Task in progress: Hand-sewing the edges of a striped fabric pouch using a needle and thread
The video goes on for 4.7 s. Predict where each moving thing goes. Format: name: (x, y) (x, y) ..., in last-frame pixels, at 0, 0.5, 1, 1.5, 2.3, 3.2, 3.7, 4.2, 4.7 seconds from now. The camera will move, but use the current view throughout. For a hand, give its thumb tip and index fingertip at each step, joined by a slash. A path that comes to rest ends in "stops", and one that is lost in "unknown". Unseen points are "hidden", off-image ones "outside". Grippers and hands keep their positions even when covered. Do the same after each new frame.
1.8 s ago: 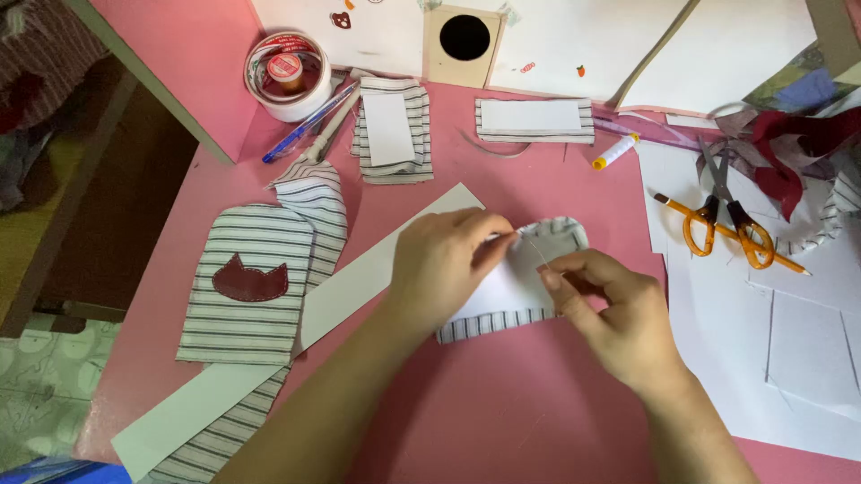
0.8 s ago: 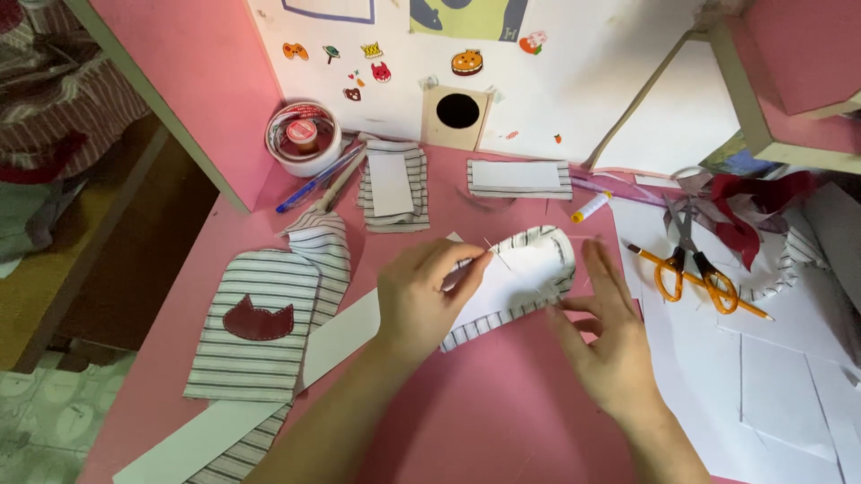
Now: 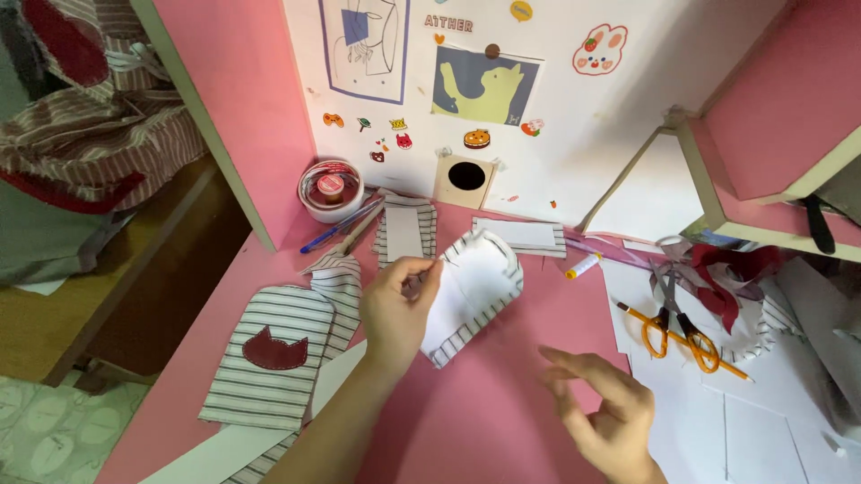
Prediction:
striped pouch panel with white lining: (471, 293) (533, 402) (532, 422) (529, 419) (530, 416) (526, 409) (519, 410) (508, 407) (507, 375)
sewing needle with white thread: hidden hidden hidden hidden (533, 350) (582, 333) (628, 318) (561, 371) (571, 361)
left hand: (438, 266)/(434, 268) (522, 361)/(516, 350) (531, 368)/(529, 362) (526, 365)/(524, 360) (525, 361)/(525, 356) (521, 358)/(522, 353) (523, 363)/(516, 362) (522, 366)/(515, 354) (524, 346)/(501, 338)
right hand: (558, 377)/(547, 354) (562, 365)/(554, 347) (556, 340)/(540, 340) (561, 343)/(555, 336) (532, 349)/(533, 366) (580, 321)/(573, 346) (630, 315)/(620, 317) (526, 369)/(531, 359) (534, 352)/(540, 346)

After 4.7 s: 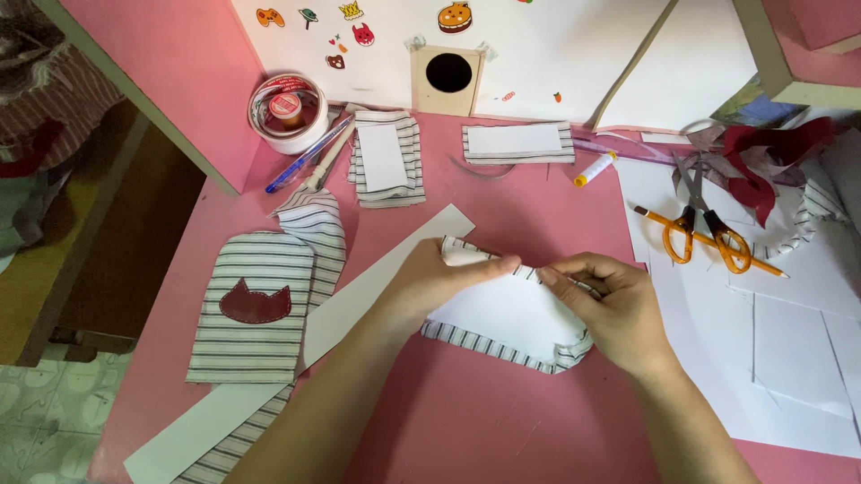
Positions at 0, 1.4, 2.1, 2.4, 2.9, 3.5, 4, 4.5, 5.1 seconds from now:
striped pouch panel with white lining: (509, 307) (515, 308) (510, 333) (513, 335) (512, 342) (512, 352) (514, 356) (515, 362) (514, 365)
sewing needle with white thread: (581, 284) (577, 284) (553, 291) (554, 292) (572, 280) (540, 292) (535, 299) (534, 302) (534, 307)
left hand: (524, 275)/(499, 266) (518, 277)/(518, 250) (515, 294)/(521, 282) (515, 293)/(520, 283) (515, 302)/(522, 295) (516, 310)/(521, 305) (519, 312)/(524, 307) stops
right hand: (538, 277)/(545, 270) (535, 287)/(542, 275) (524, 300)/(527, 290) (525, 301)/(528, 290) (594, 271)/(567, 240) (547, 294)/(546, 288) (545, 298)/(543, 299) stops

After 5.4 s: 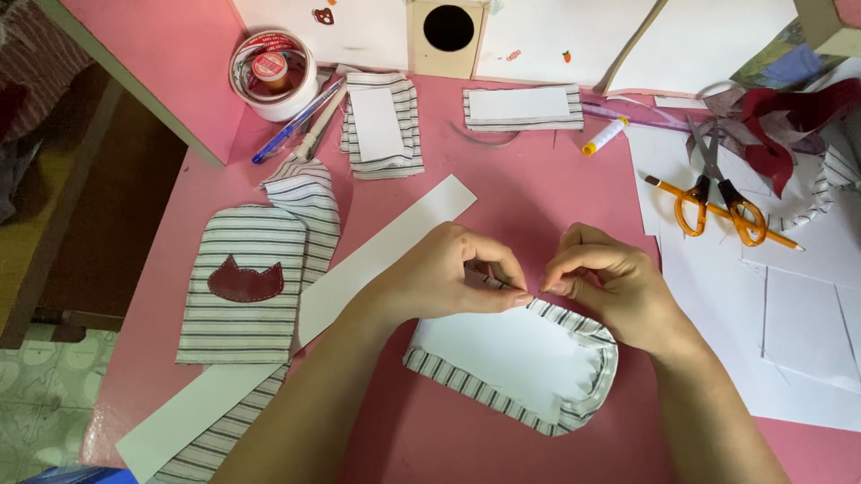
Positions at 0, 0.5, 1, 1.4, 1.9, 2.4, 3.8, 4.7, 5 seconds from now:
striped pouch panel with white lining: (514, 355) (520, 368) (525, 346) (522, 333) (514, 306) (509, 300) (510, 316) (516, 310) (513, 306)
sewing needle with white thread: (537, 292) (542, 304) (534, 272) (532, 264) (528, 250) (705, 207) (537, 258) (540, 256) (540, 251)
left hand: (522, 301)/(527, 298) (529, 308)/(532, 305) (523, 286)/(525, 280) (520, 276)/(523, 269) (513, 253)/(512, 260) (503, 250)/(503, 256) (516, 268)/(512, 264) (519, 264)/(525, 252) (516, 262)/(519, 250)
right hand: (541, 286)/(543, 288) (538, 295)/(542, 302) (543, 288)/(537, 282) (546, 291)/(540, 244) (533, 254)/(541, 237) (734, 205)/(741, 216) (540, 257)/(542, 253) (536, 261)/(541, 255) (538, 254)/(541, 247)

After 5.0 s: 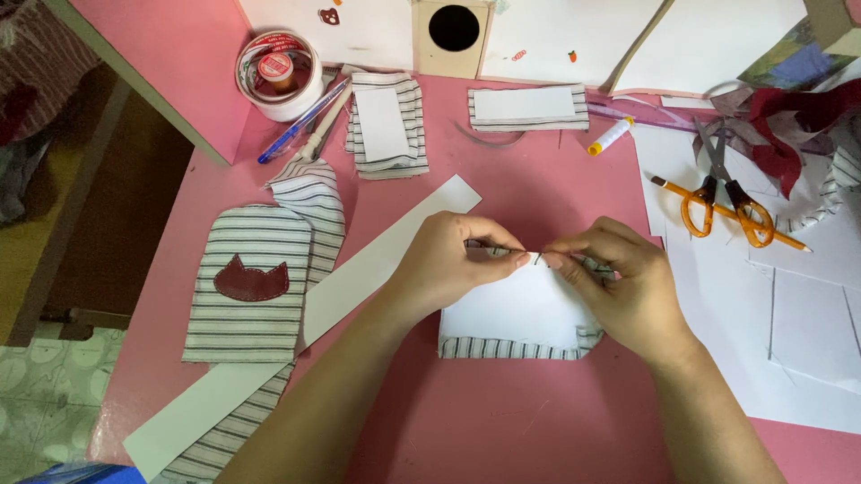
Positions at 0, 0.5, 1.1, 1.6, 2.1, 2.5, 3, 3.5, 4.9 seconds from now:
striped pouch panel with white lining: (518, 307) (515, 287) (519, 287) (521, 289) (520, 288) (522, 290) (523, 298) (487, 227) (464, 308)
sewing needle with white thread: (545, 251) (541, 251) (536, 248) (535, 247) (534, 246) (540, 247) (547, 250) (476, 188) (789, 200)
left hand: (521, 262)/(524, 250) (512, 241)/(516, 238) (518, 246)/(518, 229) (521, 243)/(523, 231) (517, 242)/(519, 229) (524, 252)/(531, 244) (531, 253)/(534, 252) (461, 194)/(461, 191) (472, 253)/(468, 249)
right hand: (543, 254)/(546, 247) (561, 269)/(554, 263) (555, 269)/(545, 263) (554, 268)/(546, 264) (555, 270)/(546, 266) (554, 266)/(544, 263) (553, 262)/(550, 264) (548, 274)/(544, 258) (799, 194)/(824, 204)

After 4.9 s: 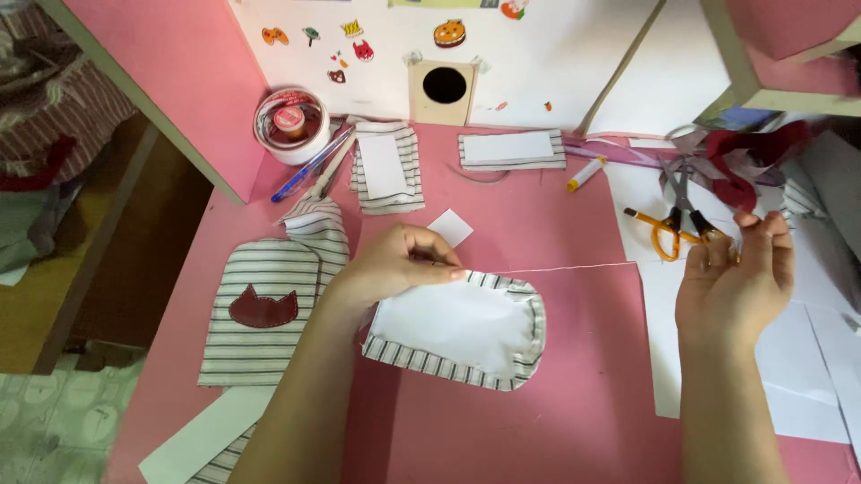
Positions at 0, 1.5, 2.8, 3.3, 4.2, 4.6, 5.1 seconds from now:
striped pouch panel with white lining: (457, 327) (484, 310) (502, 282) (508, 292) (495, 245) (480, 222) (525, 301)
sewing needle with white thread: (740, 226) (491, 279) (517, 247) (526, 252) (479, 211) hidden hidden
left hand: (463, 277)/(460, 272) (479, 269)/(481, 268) (498, 242)/(502, 235) (513, 254)/(520, 249) (472, 215)/(471, 209) (445, 193)/(442, 192) (499, 249)/(493, 235)
right hand: (748, 220)/(768, 229) (503, 298)/(496, 301) (527, 268)/(513, 271) (535, 263)/(520, 269) (500, 288)/(502, 251) (525, 280)/(517, 256) (585, 229)/(587, 225)

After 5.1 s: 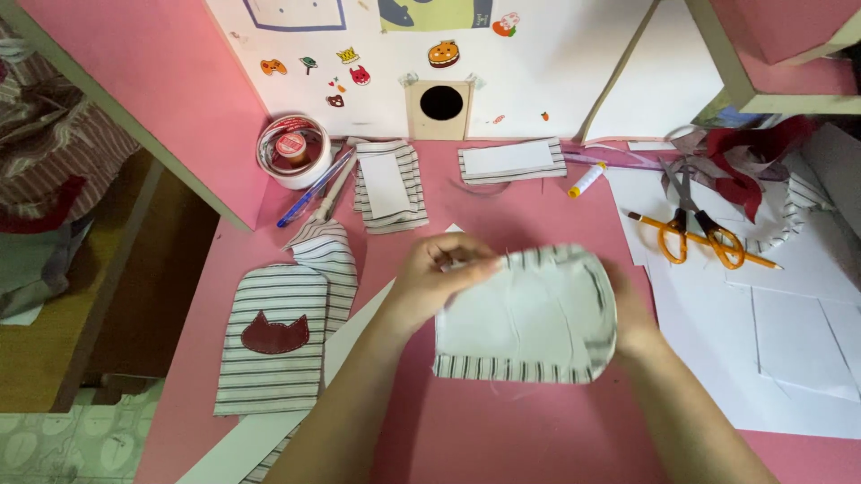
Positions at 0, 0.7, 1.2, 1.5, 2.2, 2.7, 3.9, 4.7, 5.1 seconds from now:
striped pouch panel with white lining: (525, 316) (528, 355) (526, 341) (526, 351) (519, 344) (517, 343) (525, 340) (529, 349) (528, 350)
sewing needle with white thread: hidden (614, 244) (625, 223) (604, 233) (554, 258) (634, 250) (556, 269) (536, 294) (534, 298)
left hand: (497, 268)/(490, 255) (519, 306)/(518, 294) (509, 290)/(507, 279) (512, 302)/(510, 288) (513, 301)/(512, 290) (514, 298)/(511, 296) (516, 304)/(516, 293) (518, 310)/(521, 300) (518, 311)/(522, 300)
right hand: (577, 243)/(579, 240) (629, 225)/(623, 230) (630, 219)/(617, 233) (522, 284)/(516, 276) (565, 259)/(549, 246) (652, 249)/(661, 217) (564, 270)/(553, 243) (542, 295)/(544, 290) (542, 299)/(542, 294)

